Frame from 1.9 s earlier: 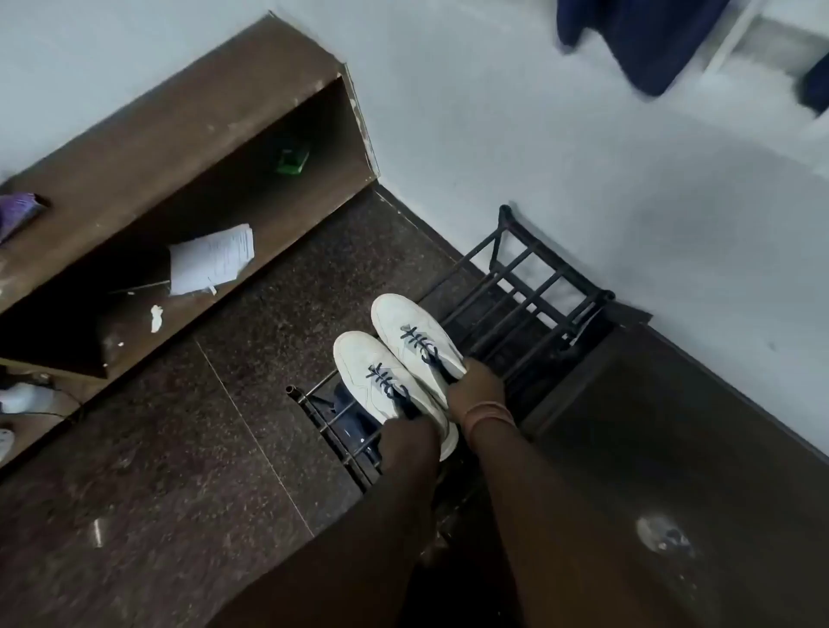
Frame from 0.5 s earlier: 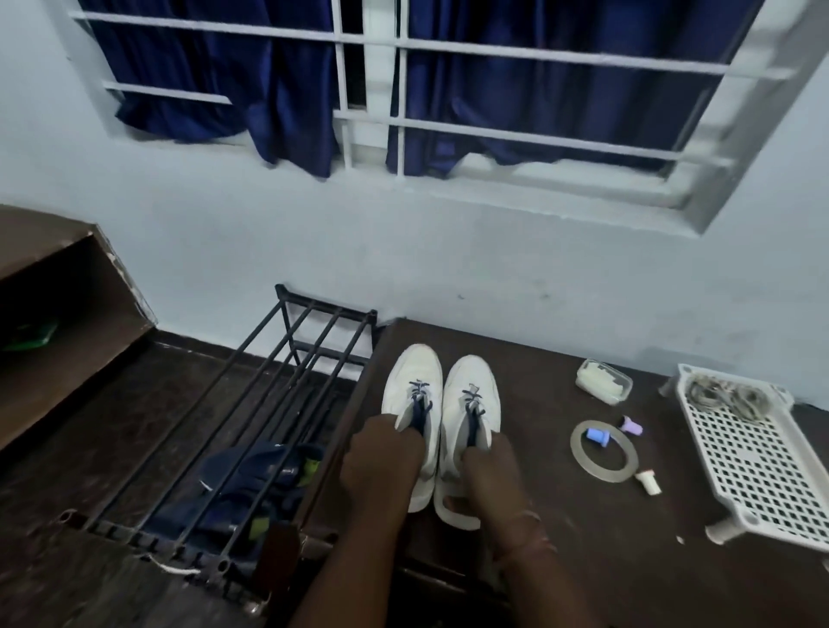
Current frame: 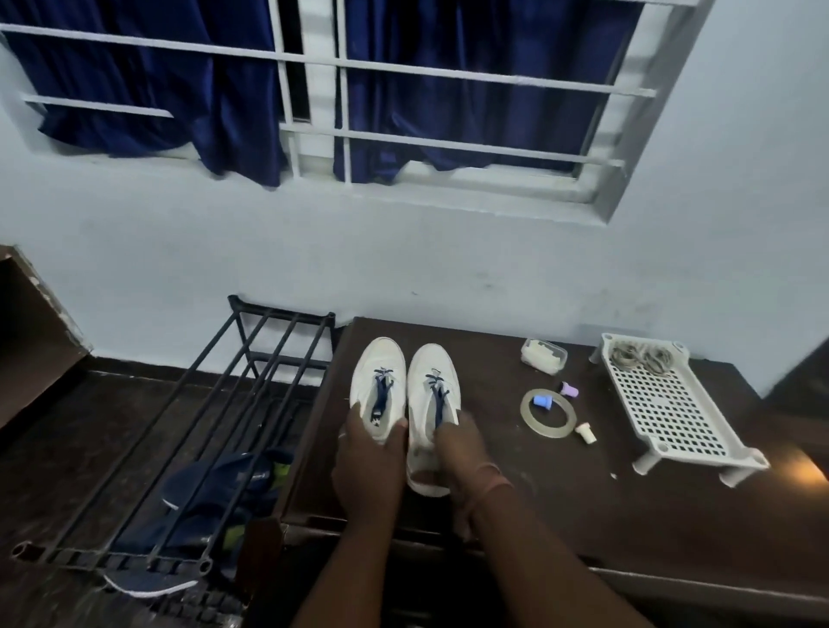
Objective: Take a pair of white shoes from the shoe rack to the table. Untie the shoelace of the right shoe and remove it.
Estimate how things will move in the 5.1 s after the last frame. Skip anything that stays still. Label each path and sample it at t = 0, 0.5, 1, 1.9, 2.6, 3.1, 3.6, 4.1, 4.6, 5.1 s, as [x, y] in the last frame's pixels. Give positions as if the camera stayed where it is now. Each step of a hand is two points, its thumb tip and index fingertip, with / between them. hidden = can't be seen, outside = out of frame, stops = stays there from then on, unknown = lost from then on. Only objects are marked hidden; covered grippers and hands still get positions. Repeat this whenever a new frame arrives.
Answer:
white sneaker: [377, 395] [414, 396] stops
white sneaker: [433, 414] [488, 452] [490, 457] [485, 449] [491, 453] stops
navy blue shoelace: [437, 388] [484, 423] [485, 427] [488, 421] [488, 422] [493, 432] [490, 423] [484, 418] stops
left hand: [402, 420]/[358, 407] [479, 434]/[458, 407] [470, 460]/[479, 433] [432, 358]/[426, 379] [490, 415]/[481, 395] [491, 431]/[496, 425] [496, 417]/[501, 404] [496, 420]/[496, 409] [451, 370]/[455, 367] [451, 364]/[450, 363]
right hand: [438, 435]/[437, 415] [492, 468]/[492, 457] [497, 445]/[495, 439] [572, 355]/[574, 373] [487, 433]/[498, 424] [502, 435]/[511, 436] [497, 422]/[510, 429] [498, 426]/[510, 437] [504, 427]/[512, 432] [505, 428]/[517, 424]

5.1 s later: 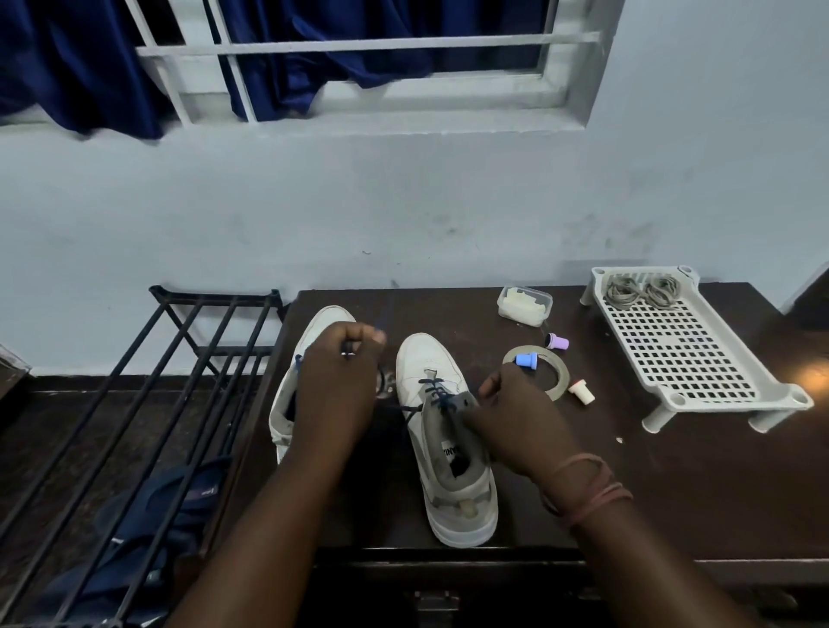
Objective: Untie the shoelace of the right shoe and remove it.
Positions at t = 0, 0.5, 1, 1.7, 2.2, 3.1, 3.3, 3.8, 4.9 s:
navy blue shoelace: [430, 391] [442, 395] [436, 392] [445, 390] [446, 388] [449, 394] [450, 400] [455, 402] [447, 395]
left hand: [382, 332]/[382, 332] [429, 411]/[426, 415] [417, 409]/[426, 409] [419, 406]/[425, 405] [420, 405]/[425, 407] [455, 388]/[450, 400] [440, 416]/[433, 400] [443, 383]/[439, 389] [407, 338]/[411, 345]
right hand: [466, 404]/[482, 397] [475, 417]/[450, 405] [431, 406]/[435, 407] [480, 366]/[491, 379] [482, 367]/[480, 376] [450, 399]/[465, 396] [480, 414]/[492, 415] [480, 408]/[485, 412] [477, 408]/[484, 410]

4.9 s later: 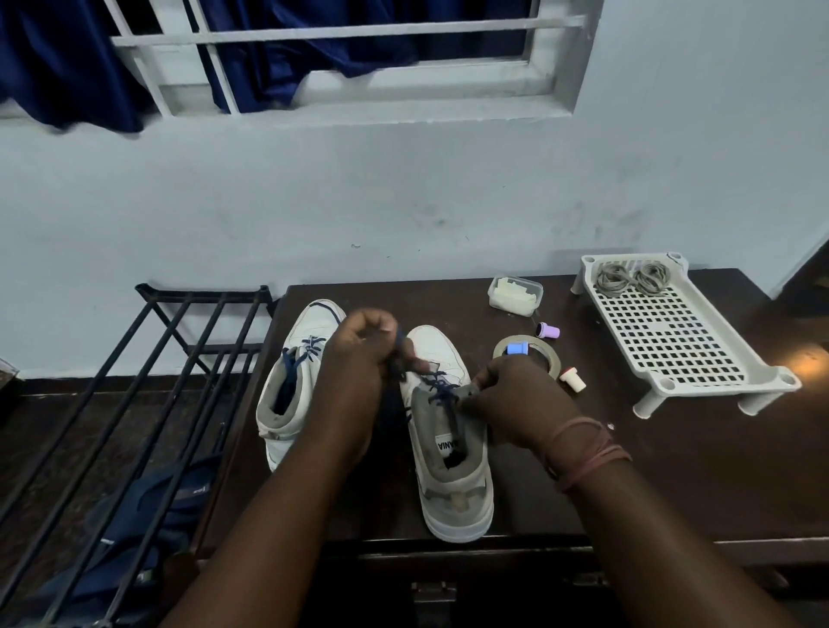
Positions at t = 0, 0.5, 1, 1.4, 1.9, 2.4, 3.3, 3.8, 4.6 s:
navy blue shoelace: [435, 385] [439, 389] [430, 373] [432, 377] [431, 376] [427, 374] [439, 386] [452, 391] [451, 379]
left hand: [394, 328]/[397, 335] [422, 368]/[407, 365] [409, 393]/[416, 394] [407, 384]/[414, 385] [404, 384]/[413, 386] [408, 380]/[415, 384] [439, 373]/[435, 378] [423, 393]/[449, 376] [441, 381]/[428, 382]
right hand: [467, 398]/[474, 400] [444, 395]/[436, 390] [433, 397]/[429, 391] [439, 389]/[434, 373] [449, 368]/[461, 375] [426, 386]/[439, 395] [445, 381]/[457, 375] [467, 390]/[474, 402] [458, 376]/[473, 394]

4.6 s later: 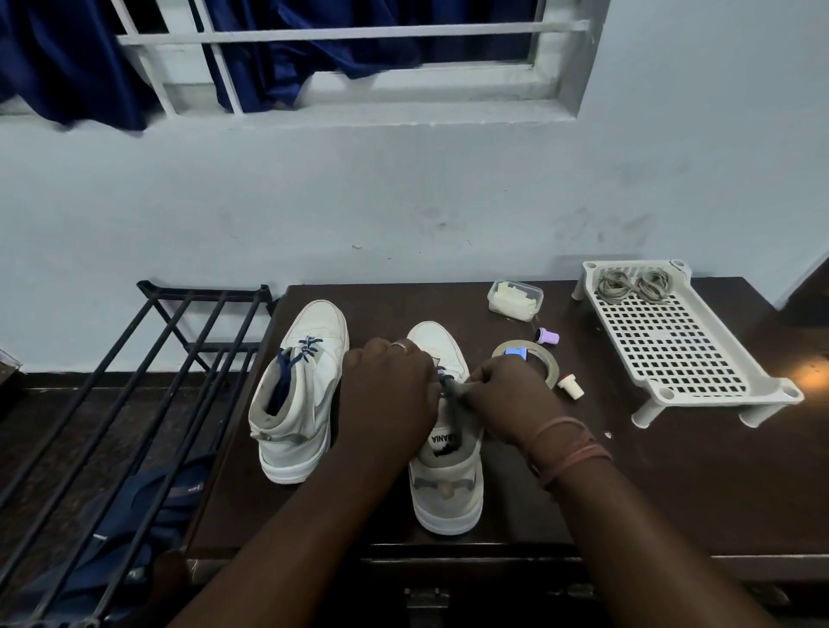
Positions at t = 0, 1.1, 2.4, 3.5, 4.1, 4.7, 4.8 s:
navy blue shoelace: [447, 383] [434, 378] [435, 375] [432, 369] stops
left hand: [436, 385]/[423, 385] [399, 331]/[404, 326] [390, 338]/[383, 331] [408, 385]/[412, 381] [420, 386]/[419, 392] [417, 393]/[419, 395] [417, 394]/[419, 396]
right hand: [454, 380]/[469, 399] [459, 382]/[472, 402] [458, 385]/[449, 369] [440, 383]/[439, 375] [442, 399]/[437, 392] [439, 379]/[439, 366] [442, 387]/[447, 392]

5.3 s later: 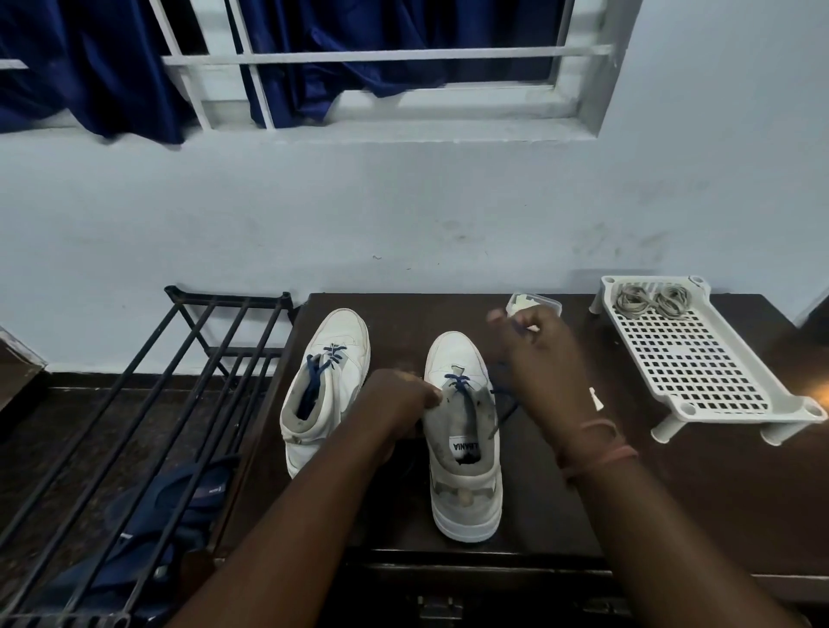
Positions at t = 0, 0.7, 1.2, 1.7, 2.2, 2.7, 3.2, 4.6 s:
navy blue shoelace: [469, 386] [458, 386] [473, 386] [475, 388] [465, 384] [471, 383] [467, 383] [443, 377]
left hand: [441, 399]/[434, 406] [440, 389]/[436, 384] [470, 398]/[459, 397] [474, 392]/[464, 387] [440, 338]/[444, 337] [465, 361]/[469, 371] [469, 396]/[451, 388] [429, 397]/[428, 408]
right hand: [498, 311]/[512, 337] [492, 394]/[497, 402] [487, 396]/[497, 405] [490, 393]/[499, 402] [487, 392]/[498, 405] [491, 392]/[498, 403] [487, 389]/[495, 398] [456, 397]/[454, 396]

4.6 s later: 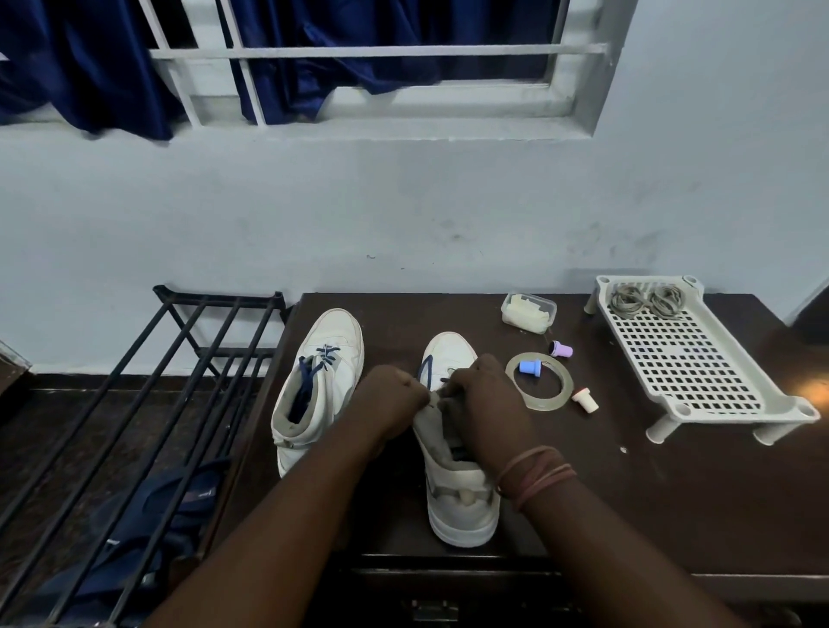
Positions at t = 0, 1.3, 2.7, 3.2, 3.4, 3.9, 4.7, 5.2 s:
navy blue shoelace: [438, 378] [444, 382] [460, 380] [471, 380] [470, 377] [468, 374] [469, 370] [458, 379]
left hand: [424, 398]/[423, 410] [430, 393]/[439, 396] [455, 389]/[451, 369] [455, 388]/[464, 385] [463, 390]/[453, 393] [462, 392]/[453, 385] [454, 379]/[460, 363] [430, 318]/[436, 322]
right hand: [451, 399]/[449, 397] [456, 392]/[463, 400] [476, 385]/[481, 391] [486, 394]/[485, 401] [484, 389]/[482, 397] stops

